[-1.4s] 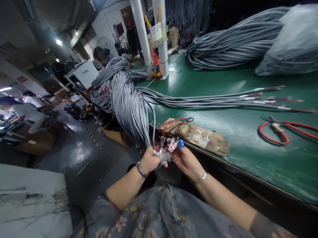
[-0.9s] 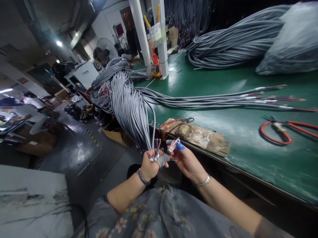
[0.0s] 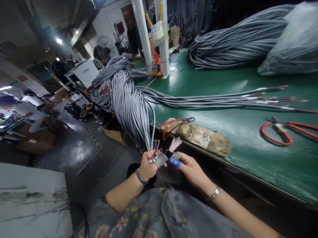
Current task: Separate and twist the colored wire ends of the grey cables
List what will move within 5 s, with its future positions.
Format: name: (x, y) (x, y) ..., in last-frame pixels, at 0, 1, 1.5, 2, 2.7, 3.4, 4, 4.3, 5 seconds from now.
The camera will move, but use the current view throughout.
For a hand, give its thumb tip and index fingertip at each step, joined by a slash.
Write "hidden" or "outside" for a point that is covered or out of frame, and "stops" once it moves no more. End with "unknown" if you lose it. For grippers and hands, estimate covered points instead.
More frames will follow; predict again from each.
left hand: (169, 156)/(165, 165) (172, 152)/(167, 158) (171, 154)/(167, 160) (171, 156)/(165, 163) (170, 158)/(168, 158) (176, 160)/(173, 157) (169, 162)/(170, 159) (170, 170)/(164, 172) (174, 170)/(172, 168)
right hand: (171, 161)/(172, 164) (183, 140)/(169, 144) (179, 139)/(171, 141) (180, 147)/(169, 151) (169, 152)/(169, 155) (180, 139)/(171, 143) (181, 148)/(175, 152) (171, 164)/(170, 164) (175, 168)/(175, 163)

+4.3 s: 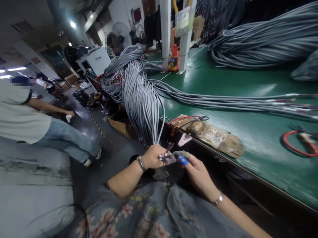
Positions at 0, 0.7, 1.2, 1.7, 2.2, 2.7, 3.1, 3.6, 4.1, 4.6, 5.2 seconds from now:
bunch of grey cables with colored wire ends: (156, 141) (157, 143) (155, 142) (156, 139) (156, 140) (161, 145) (157, 142) (156, 139) (161, 136) (163, 135) (161, 137)
left hand: (175, 163)/(168, 164) (178, 164)/(177, 161) (177, 160)/(175, 162) (176, 152)/(172, 159) (177, 157)/(171, 162) (181, 168)/(179, 164) (179, 162)/(173, 164) (176, 151)/(170, 159) (179, 154)/(170, 159) (182, 156)/(173, 156) (185, 152)/(174, 161)
right hand: (178, 157)/(176, 157) (181, 162)/(181, 158) (177, 154)/(179, 156) (177, 153)/(178, 156) (176, 150)/(176, 152) (184, 157)/(184, 156) (179, 154)/(179, 154) (177, 150)/(174, 152) (190, 134)/(179, 141) (188, 134)/(179, 136) (190, 136)/(181, 142)

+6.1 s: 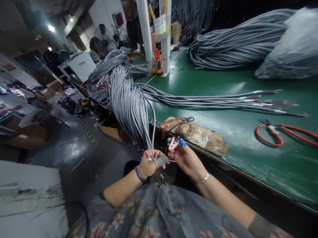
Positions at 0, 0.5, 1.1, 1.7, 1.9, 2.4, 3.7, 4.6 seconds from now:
left hand: (170, 157)/(165, 166) (172, 152)/(168, 161) (172, 152)/(167, 162) (170, 156)/(166, 165) (166, 161)/(163, 169) (172, 165)/(163, 170) (174, 155)/(167, 163) (173, 153)/(168, 163)
right hand: (178, 138)/(171, 141) (181, 140)/(171, 146) (178, 138)/(170, 142) (174, 156)/(169, 156) (169, 162)/(167, 160) (166, 160)/(167, 161) (179, 139)/(171, 143) (178, 142)/(172, 144)

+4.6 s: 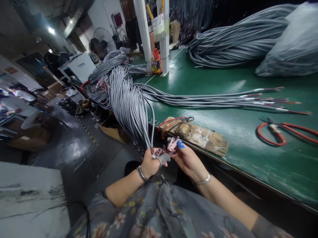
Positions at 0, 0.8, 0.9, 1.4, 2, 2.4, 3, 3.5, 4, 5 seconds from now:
left hand: (172, 153)/(167, 164) (170, 166)/(165, 170) (170, 166)/(164, 170) (173, 158)/(167, 165) (167, 154)/(163, 164) (168, 156)/(163, 165) (171, 157)/(164, 165) (169, 158)/(163, 165) (171, 155)/(165, 162) (170, 152)/(165, 163)
right hand: (177, 142)/(171, 144) (166, 161)/(167, 162) (165, 161)/(168, 161) (167, 153)/(170, 158) (166, 157)/(167, 160) (170, 155)/(166, 158) (165, 155)/(166, 158) (180, 140)/(170, 142) (178, 139)/(171, 141) (179, 140)/(172, 147)

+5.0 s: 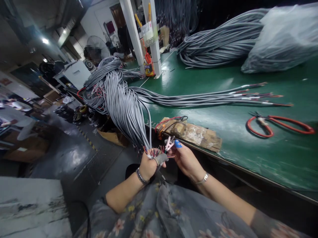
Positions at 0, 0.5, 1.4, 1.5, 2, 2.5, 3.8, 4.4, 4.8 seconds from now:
left hand: (167, 153)/(164, 164) (170, 154)/(165, 164) (169, 158)/(163, 167) (165, 156)/(162, 166) (165, 153)/(163, 163) (170, 153)/(165, 164) (167, 152)/(163, 161) (165, 159)/(161, 168) (167, 167)/(162, 171)
right hand: (176, 140)/(169, 147) (174, 139)/(166, 141) (167, 156)/(167, 157) (171, 149)/(168, 154) (171, 142)/(171, 149) (173, 138)/(167, 140) (172, 138)/(167, 141) (168, 158)/(165, 159) (163, 162)/(165, 162)

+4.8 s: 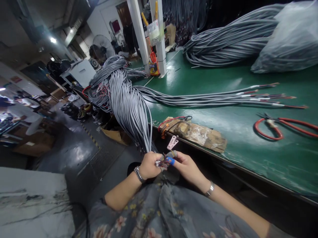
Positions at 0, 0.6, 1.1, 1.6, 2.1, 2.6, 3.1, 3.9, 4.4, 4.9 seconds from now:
left hand: (169, 166)/(164, 169) (171, 163)/(165, 167) (165, 151)/(164, 161) (170, 156)/(165, 165) (165, 153)/(162, 163) (171, 155)/(166, 163) (172, 153)/(166, 161) (168, 150)/(166, 160) (169, 150)/(166, 160) (172, 161)/(166, 168)
right hand: (166, 161)/(167, 160) (163, 159)/(165, 160) (165, 153)/(169, 158) (164, 153)/(167, 157) (171, 154)/(168, 157) (176, 141)/(172, 149) (177, 138)/(169, 141) (178, 138)/(167, 142) (178, 137)/(168, 139) (167, 157)/(168, 158)

